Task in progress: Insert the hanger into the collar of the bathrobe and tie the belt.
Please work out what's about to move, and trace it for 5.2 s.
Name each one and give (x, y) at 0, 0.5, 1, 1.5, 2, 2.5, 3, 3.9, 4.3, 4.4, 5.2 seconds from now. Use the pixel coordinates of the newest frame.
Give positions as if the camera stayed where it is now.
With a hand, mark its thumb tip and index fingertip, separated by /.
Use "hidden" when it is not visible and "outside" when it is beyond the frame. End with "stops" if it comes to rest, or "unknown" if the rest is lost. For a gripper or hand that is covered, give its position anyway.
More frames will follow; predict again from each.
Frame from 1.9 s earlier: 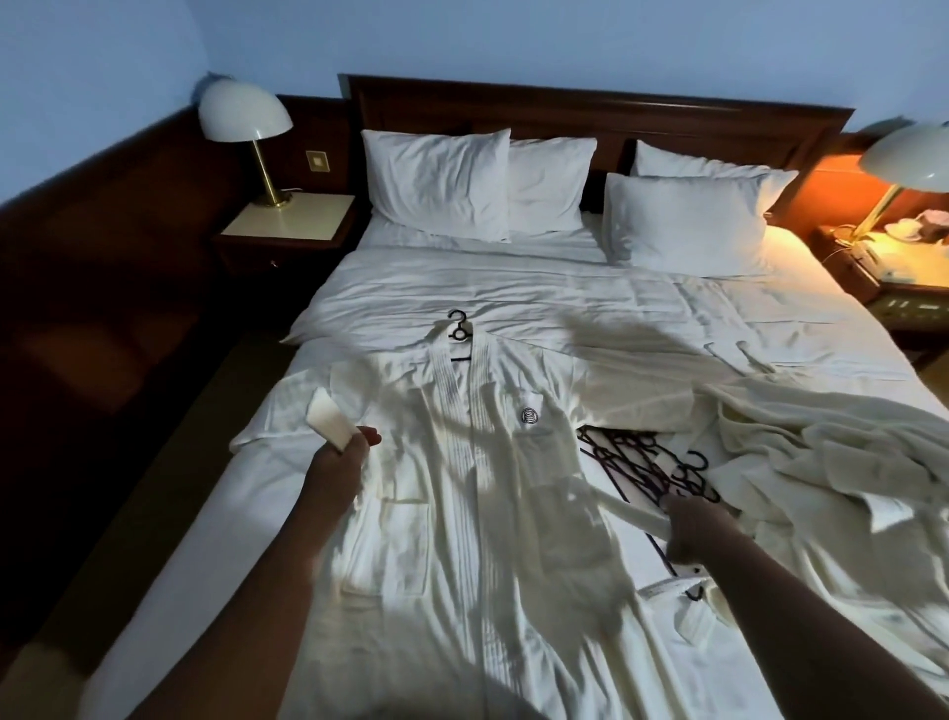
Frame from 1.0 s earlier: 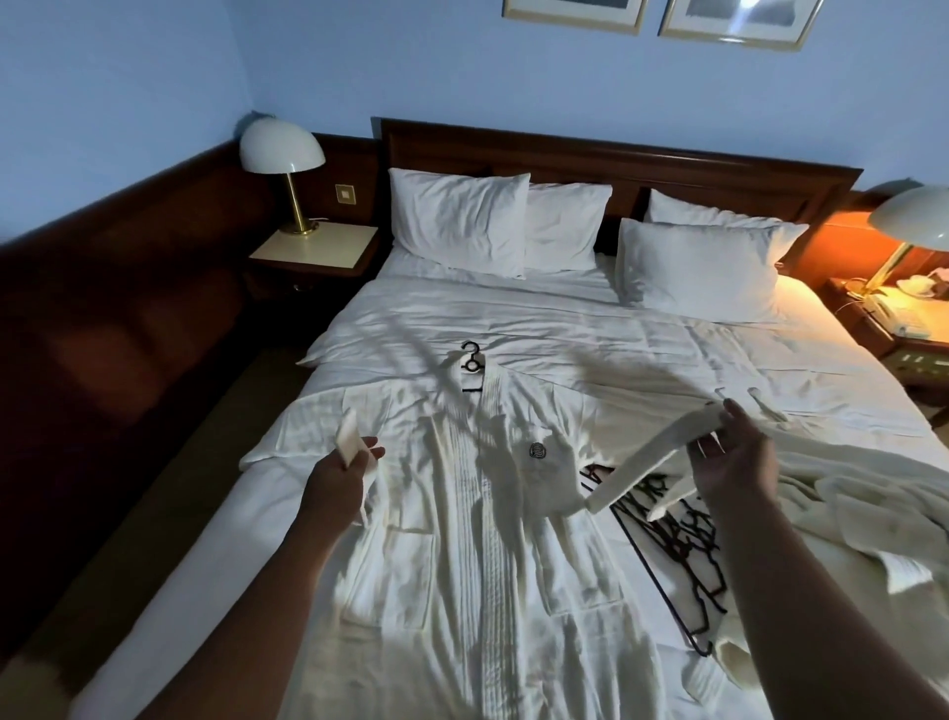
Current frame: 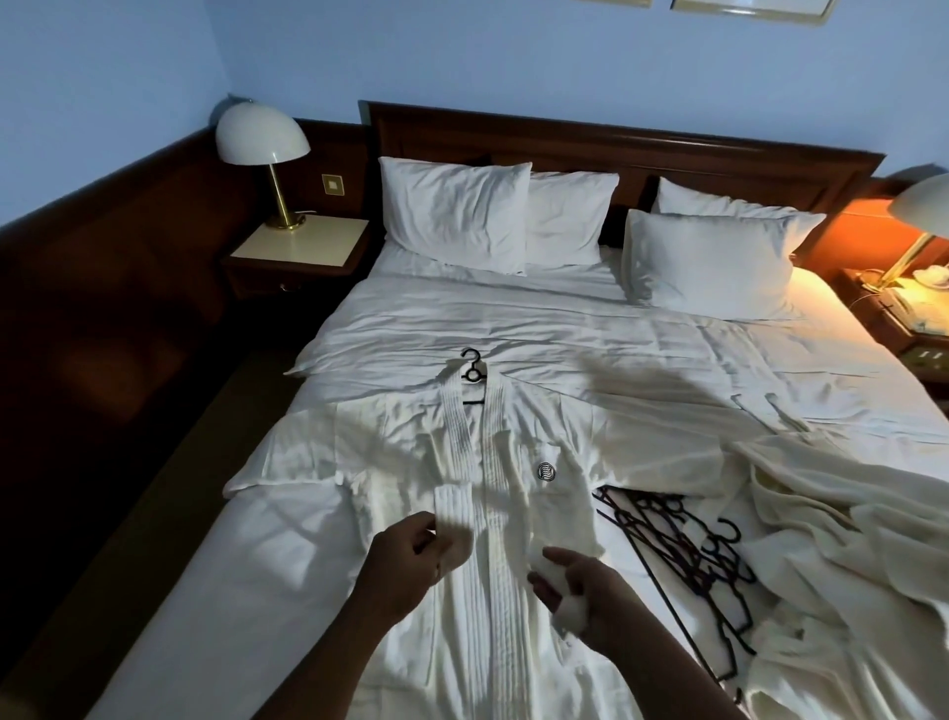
white bathrobe belt: (546, 567) (493, 555) (477, 564) (496, 541) (496, 547) (493, 546) (482, 556) (469, 561) (481, 551) (490, 555) (491, 556)
left hand: (448, 536)/(441, 554) (491, 529)/(484, 530) (443, 546)/(465, 552) (472, 585)/(494, 520) (469, 567)/(488, 535) (476, 537)/(494, 540) (392, 489)/(390, 496) (321, 497)/(325, 492) (416, 487)/(433, 489) (461, 487)/(479, 491) (476, 519)/(490, 521)
right hand: (557, 585)/(537, 565) (476, 563)/(467, 560) (488, 556)/(482, 547) (525, 522)/(518, 519) (519, 527)/(512, 529) (513, 543)/(501, 545) (581, 534)/(581, 558) (612, 544)/(614, 542) (570, 502)/(587, 486) (525, 504)/(554, 471) (498, 523)/(505, 524)

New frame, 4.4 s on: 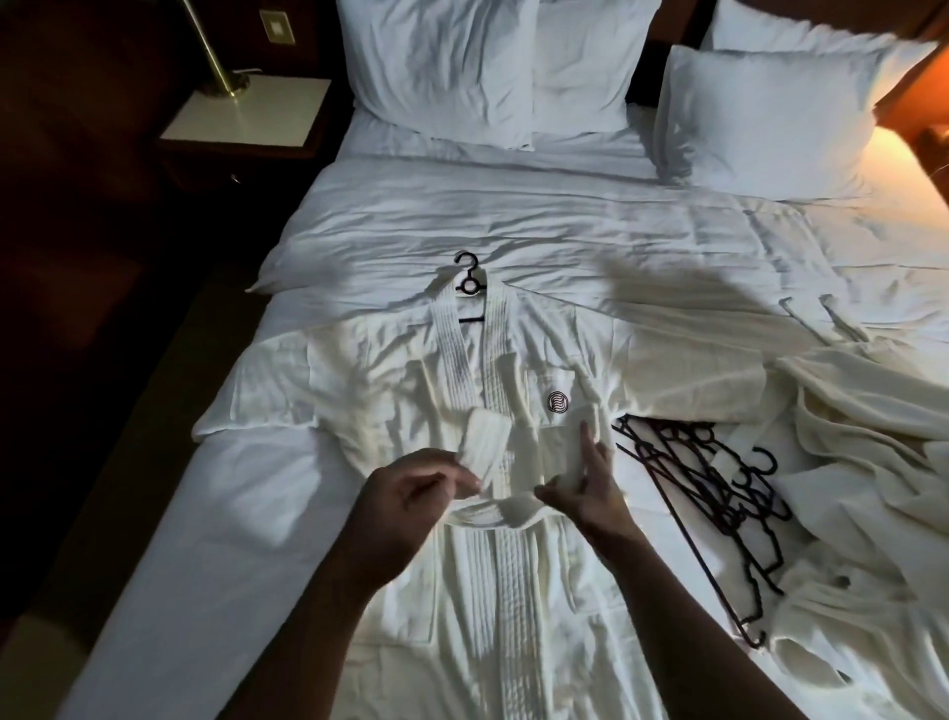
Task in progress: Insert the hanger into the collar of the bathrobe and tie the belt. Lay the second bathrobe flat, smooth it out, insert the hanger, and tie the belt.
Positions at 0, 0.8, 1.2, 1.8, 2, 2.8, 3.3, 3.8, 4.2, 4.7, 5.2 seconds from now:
white bathrobe with chest logo: (489, 542) (489, 542) (489, 542) (489, 542) (489, 542) (488, 539) (488, 544) (490, 458) stops
white bathrobe belt: (494, 511) (495, 507) (487, 499) (475, 495) (483, 493) (471, 471) stops
white bathrobe with chest logo: (882, 497) (882, 497) (882, 497) (882, 497) (882, 497) (882, 497) (882, 497) (882, 497) (882, 497) (882, 497) (925, 576)
left hand: (449, 483)/(474, 488) (475, 490)/(493, 494) (498, 449)/(506, 493) (389, 439)/(392, 445) (407, 439)/(410, 439) (335, 692)/(316, 675) outside outside outside outside outside
right hand: (536, 473)/(572, 422) (502, 508)/(512, 506) (497, 525)/(495, 480) (591, 534)/(582, 532) (599, 541)/(594, 549) outside/(709, 708) outside outside outside outside outside

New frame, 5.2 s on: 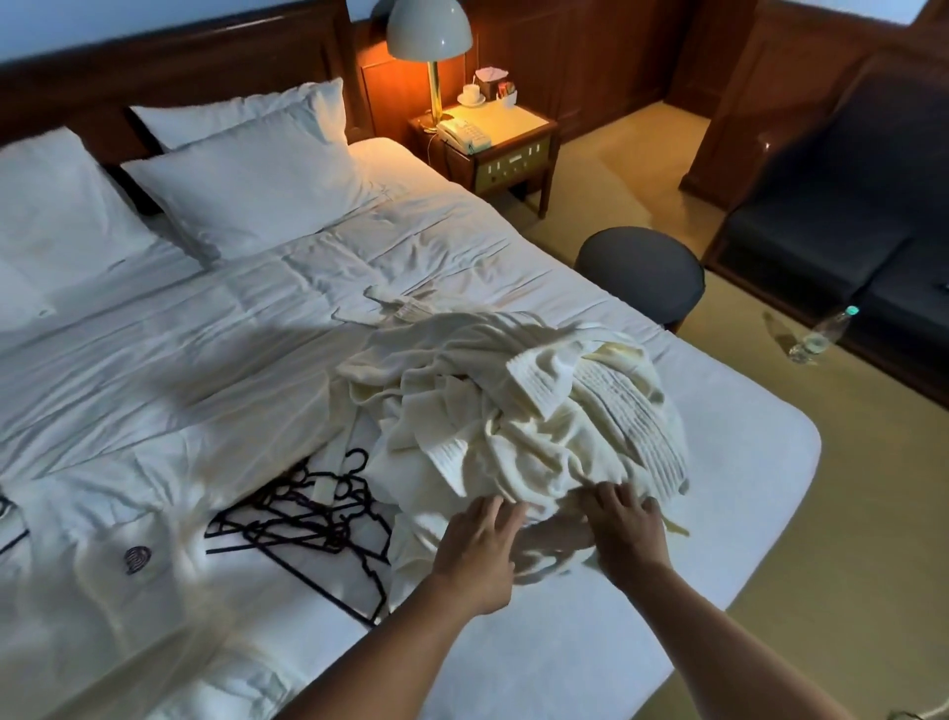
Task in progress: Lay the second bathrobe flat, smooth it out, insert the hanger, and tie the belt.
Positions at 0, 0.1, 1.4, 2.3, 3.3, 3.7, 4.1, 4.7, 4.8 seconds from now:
white bathrobe with chest logo: (534, 438) (537, 441) (521, 452) hidden outside outside outside outside outside
left hand: (508, 562)/(523, 505) (505, 561)/(516, 501) (444, 477)/(471, 478) unknown
right hand: (614, 578)/(591, 521) (594, 541)/(582, 508) (618, 460)/(622, 435) unknown

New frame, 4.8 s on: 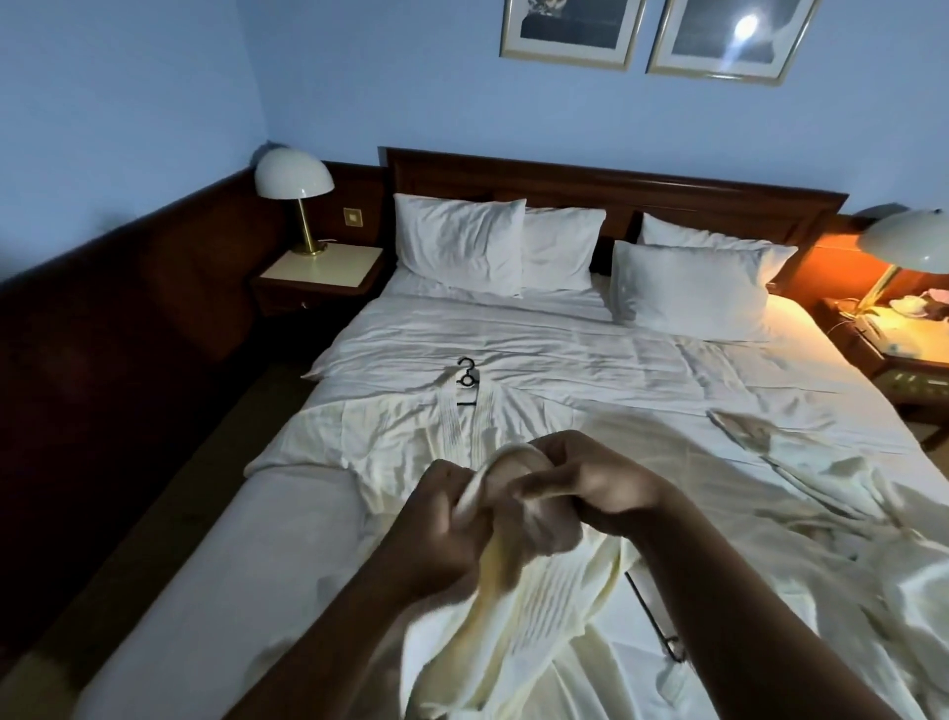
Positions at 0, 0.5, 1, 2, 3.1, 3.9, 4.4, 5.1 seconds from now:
white bathrobe with chest logo: (504, 624) (476, 615) (452, 611) (466, 634) (467, 618) (464, 408) (502, 277) (539, 14)
left hand: (505, 507)/(491, 502) (406, 516)/(405, 515) (360, 508)/(370, 497) (384, 553)/(416, 536) (389, 507)/(395, 501) (376, 204)/(310, 208) outside outside
right hand: (508, 495)/(503, 490) (556, 551)/(547, 531) (593, 521)/(584, 502) (547, 542)/(548, 533) (580, 529)/(585, 535) (699, 189)/(696, 186) outside unknown

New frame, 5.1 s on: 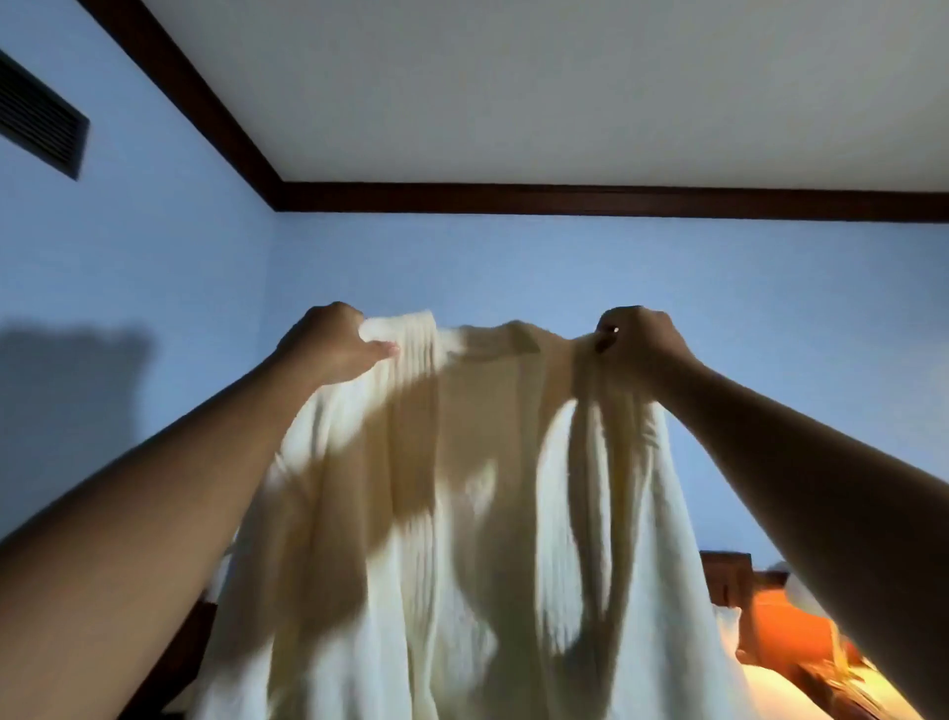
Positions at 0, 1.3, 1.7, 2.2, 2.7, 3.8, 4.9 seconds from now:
white bathrobe with chest logo: (474, 549) (451, 694) (450, 706) outside outside outside (501, 464)
left hand: (404, 342)/(350, 349) (375, 421)/(356, 445) (365, 424)/(346, 451) (391, 431)/(375, 457) (361, 444)/(344, 469) (377, 455)/(358, 484) (373, 176)/(338, 215)
right hand: (619, 339)/(608, 342) (635, 634)/(639, 631) (654, 602)/(640, 608) (522, 704)/(521, 712) outside (609, 594)/(600, 589) (628, 226)/(670, 238)

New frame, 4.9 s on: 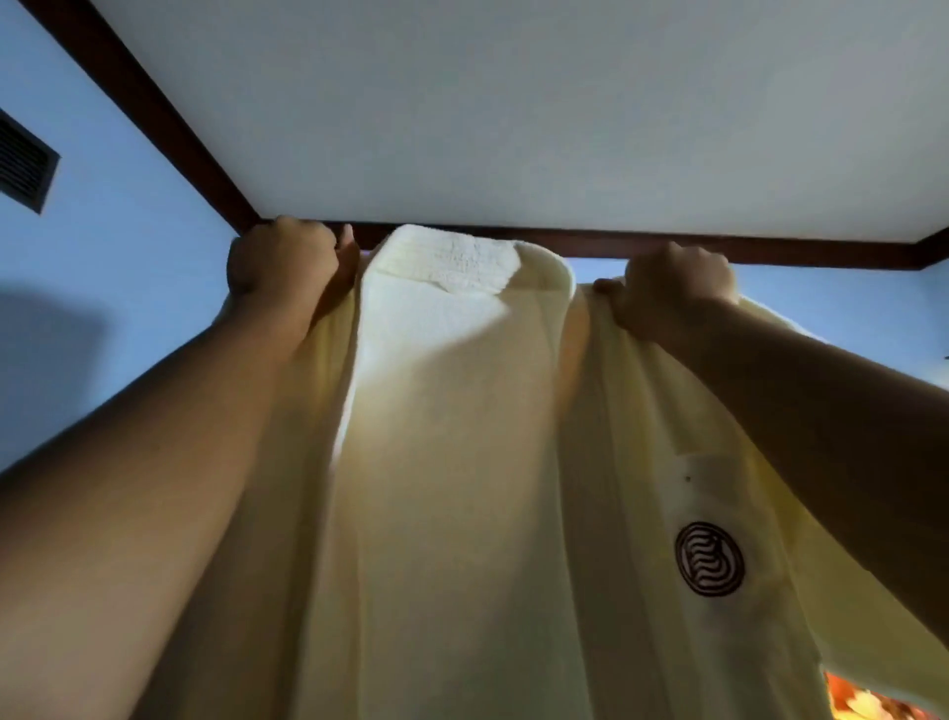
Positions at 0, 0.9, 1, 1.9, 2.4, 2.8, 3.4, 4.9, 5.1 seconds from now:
white bathrobe with chest logo: (474, 520) outside outside outside outside outside outside outside outside
left hand: (345, 223)/(308, 260) outside outside outside outside outside outside outside outside
right hand: (599, 276)/(640, 287) outside outside outside outside outside outside outside outside

